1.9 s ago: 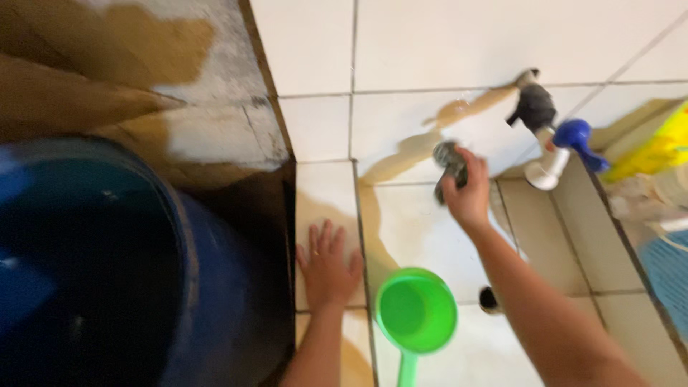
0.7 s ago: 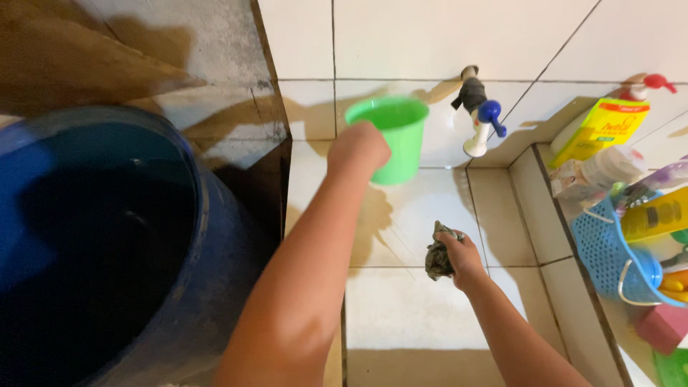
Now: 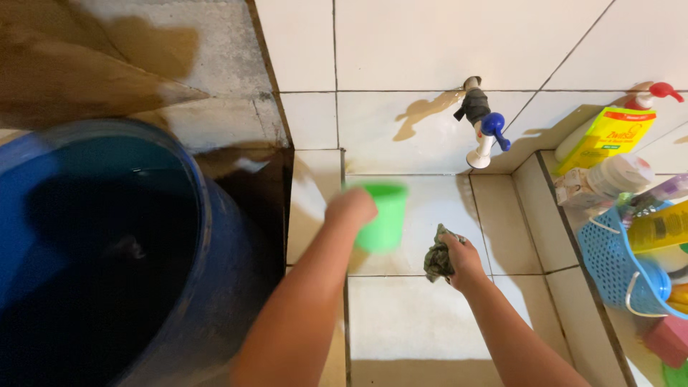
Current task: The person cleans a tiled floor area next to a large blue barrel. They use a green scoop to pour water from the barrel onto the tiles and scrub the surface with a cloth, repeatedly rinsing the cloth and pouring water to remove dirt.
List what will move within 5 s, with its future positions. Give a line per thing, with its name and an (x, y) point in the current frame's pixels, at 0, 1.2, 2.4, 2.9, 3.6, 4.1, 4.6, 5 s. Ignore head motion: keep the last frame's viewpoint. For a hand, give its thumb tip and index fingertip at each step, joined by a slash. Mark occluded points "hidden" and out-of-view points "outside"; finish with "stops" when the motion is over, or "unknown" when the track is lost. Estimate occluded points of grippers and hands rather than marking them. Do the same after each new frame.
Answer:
green plastic water scoop: (380, 216) (422, 217) (83, 242) (180, 290) (116, 234) (315, 246) (390, 258) (417, 317)
gray-green cleaning cloth: (440, 256) hidden (400, 280) (407, 284) (419, 261) (415, 264) (453, 269) (494, 286)
left hand: (366, 211)/(363, 210) (367, 222)/(369, 239) (124, 277)/(110, 281) (186, 307)/(178, 317) (108, 281)/(122, 289) (315, 305)/(309, 309) (407, 313)/(394, 318) (419, 361)/(413, 362)
right hand: (443, 236)/(447, 238) (409, 215)/(396, 205) (417, 256)/(408, 265) (419, 263)/(412, 269) (430, 249)/(414, 247) (431, 243)/(420, 249) (475, 252)/(456, 250) (503, 283)/(496, 271)

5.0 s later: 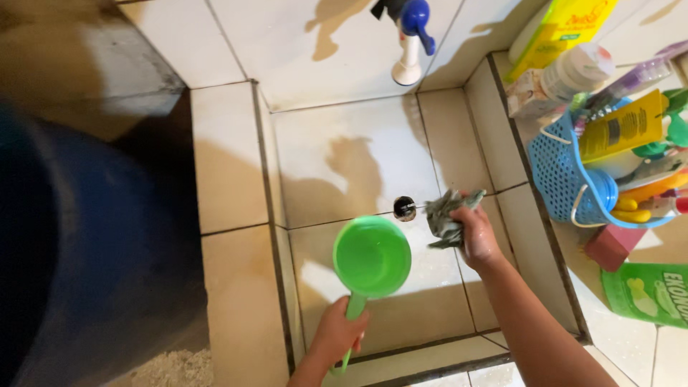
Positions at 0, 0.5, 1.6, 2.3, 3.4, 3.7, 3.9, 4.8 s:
gray-green cleaning cloth: (449, 216) (418, 211) (477, 195) (469, 171) (470, 178) (465, 142) (454, 100) (465, 96)
left hand: (368, 312)/(363, 312) (346, 297)/(344, 296) (281, 201)/(262, 172) (283, 204)/(263, 174) (280, 208)/(260, 180) (283, 206)/(263, 179) (283, 208)/(263, 181) (285, 213)/(264, 186)
right hand: (457, 213)/(452, 199) (411, 234)/(421, 210) (451, 196)/(467, 182) (444, 180)/(462, 161) (465, 186)/(469, 168) (459, 151)/(467, 136) (432, 114)/(442, 96) (449, 111)/(459, 94)

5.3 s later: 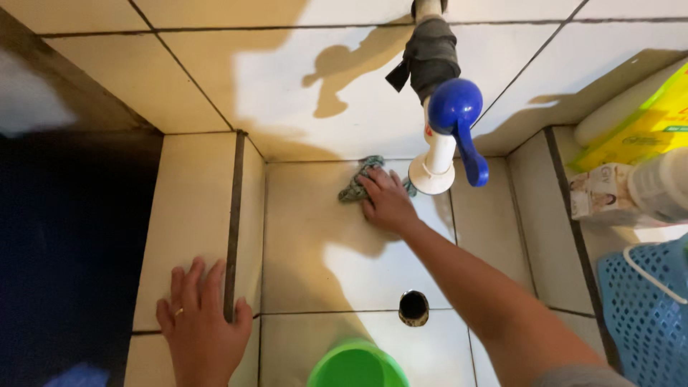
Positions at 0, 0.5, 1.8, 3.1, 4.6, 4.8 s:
gray-green cleaning cloth: (370, 178) hidden (362, 216) (426, 331) (429, 318) (490, 349)
left hand: (238, 301)/(217, 266) (239, 299)/(219, 263) (230, 289)/(214, 261) outside outside/(249, 380) outside
right hand: (367, 202)/(365, 175) (424, 177)/(440, 161) (361, 247)/(356, 222) (416, 381)/(412, 351) (427, 347)/(427, 324) (467, 374)/(485, 345)

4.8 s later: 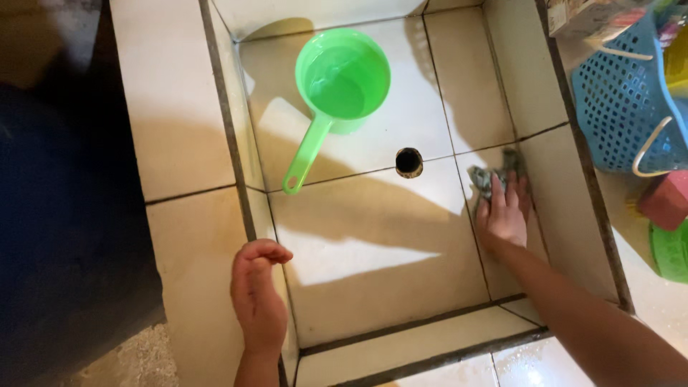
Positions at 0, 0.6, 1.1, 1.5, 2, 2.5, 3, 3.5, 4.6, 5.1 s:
gray-green cleaning cloth: (495, 176) (297, 184) (322, 313) (501, 276) (318, 318) (489, 266) (480, 117) (508, 149) (476, 80) (441, 124)
left hand: (261, 261)/(276, 251) (212, 282)/(254, 259) (221, 273)/(255, 258) (227, 273)/(256, 261) (240, 268)/(263, 261) (286, 262)/(287, 266) (367, 242)/(365, 241) (374, 232)/(373, 231) (436, 245)/(420, 244) (479, 150)/(475, 108)
right hand: (477, 204)/(489, 176) (301, 218)/(295, 184) (358, 332)/(336, 332) (498, 293)/(488, 294) (335, 343)/(326, 346) (490, 282)/(484, 276) (476, 148)/(467, 128) (502, 175)/(512, 148) (471, 94)/(473, 77) (500, 126)/(495, 112)

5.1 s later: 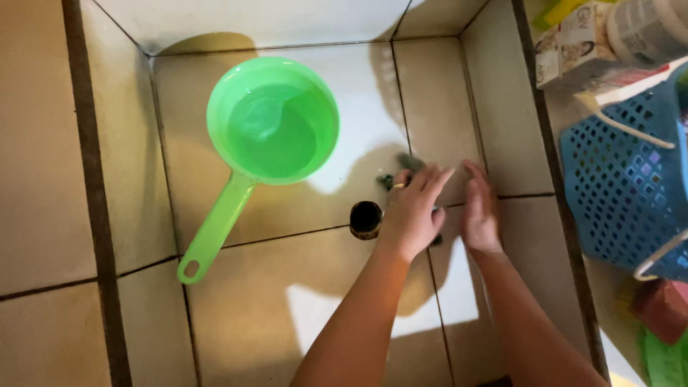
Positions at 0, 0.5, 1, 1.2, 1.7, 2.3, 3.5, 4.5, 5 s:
gray-green cleaning cloth: (406, 178) (469, 121) (530, 144) (490, 83) (510, 136) (511, 154) (462, 79) (419, 92) (406, 98)
left hand: (449, 214)/(447, 166) (490, 133)/(455, 111) (546, 169)/(517, 134) (510, 94)/(486, 71) (533, 154)/(503, 131) (538, 173)/(508, 151) (479, 76)/(462, 61) (411, 91)/(401, 73) (386, 95)/(379, 92)
right hand: (475, 184)/(469, 165) (470, 207)/(479, 185) (468, 210)/(475, 189) (465, 217)/(470, 196) (460, 224)/(465, 202) (464, 223)/(469, 202) (471, 228)/(477, 206) (477, 228)/(484, 203) (476, 228)/(483, 204)

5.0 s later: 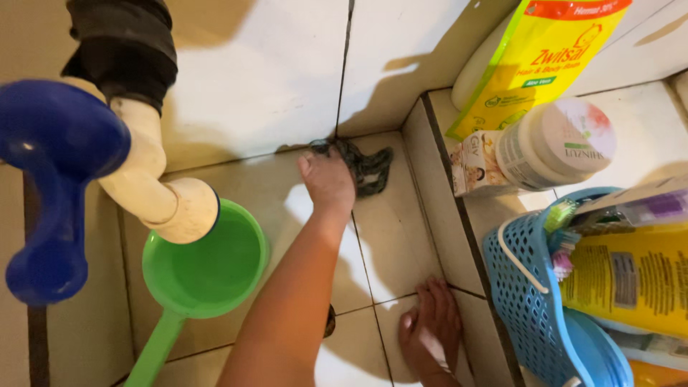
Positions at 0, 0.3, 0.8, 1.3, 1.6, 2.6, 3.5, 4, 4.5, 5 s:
gray-green cleaning cloth: (360, 168) (379, 156) (401, 169) (416, 216) (410, 171) (309, 236) (409, 313) (374, 335) (383, 362) (391, 361)
left hand: (339, 165)/(334, 161) (362, 167)/(353, 169) (401, 174)/(403, 151) (408, 197)/(415, 184) (401, 154)/(404, 144) (261, 294)/(262, 276) (249, 320)/(246, 293) (235, 381)/(235, 350) outside/(220, 381) outside/(216, 384)
right hand: (414, 311)/(423, 285) (413, 307)/(424, 281) (411, 307)/(422, 283) (410, 305)/(420, 286) (411, 303)/(419, 287) (303, 259)/(305, 229) (399, 335)/(418, 292) (363, 349)/(359, 316) (367, 377)/(359, 345) (376, 381)/(366, 344)

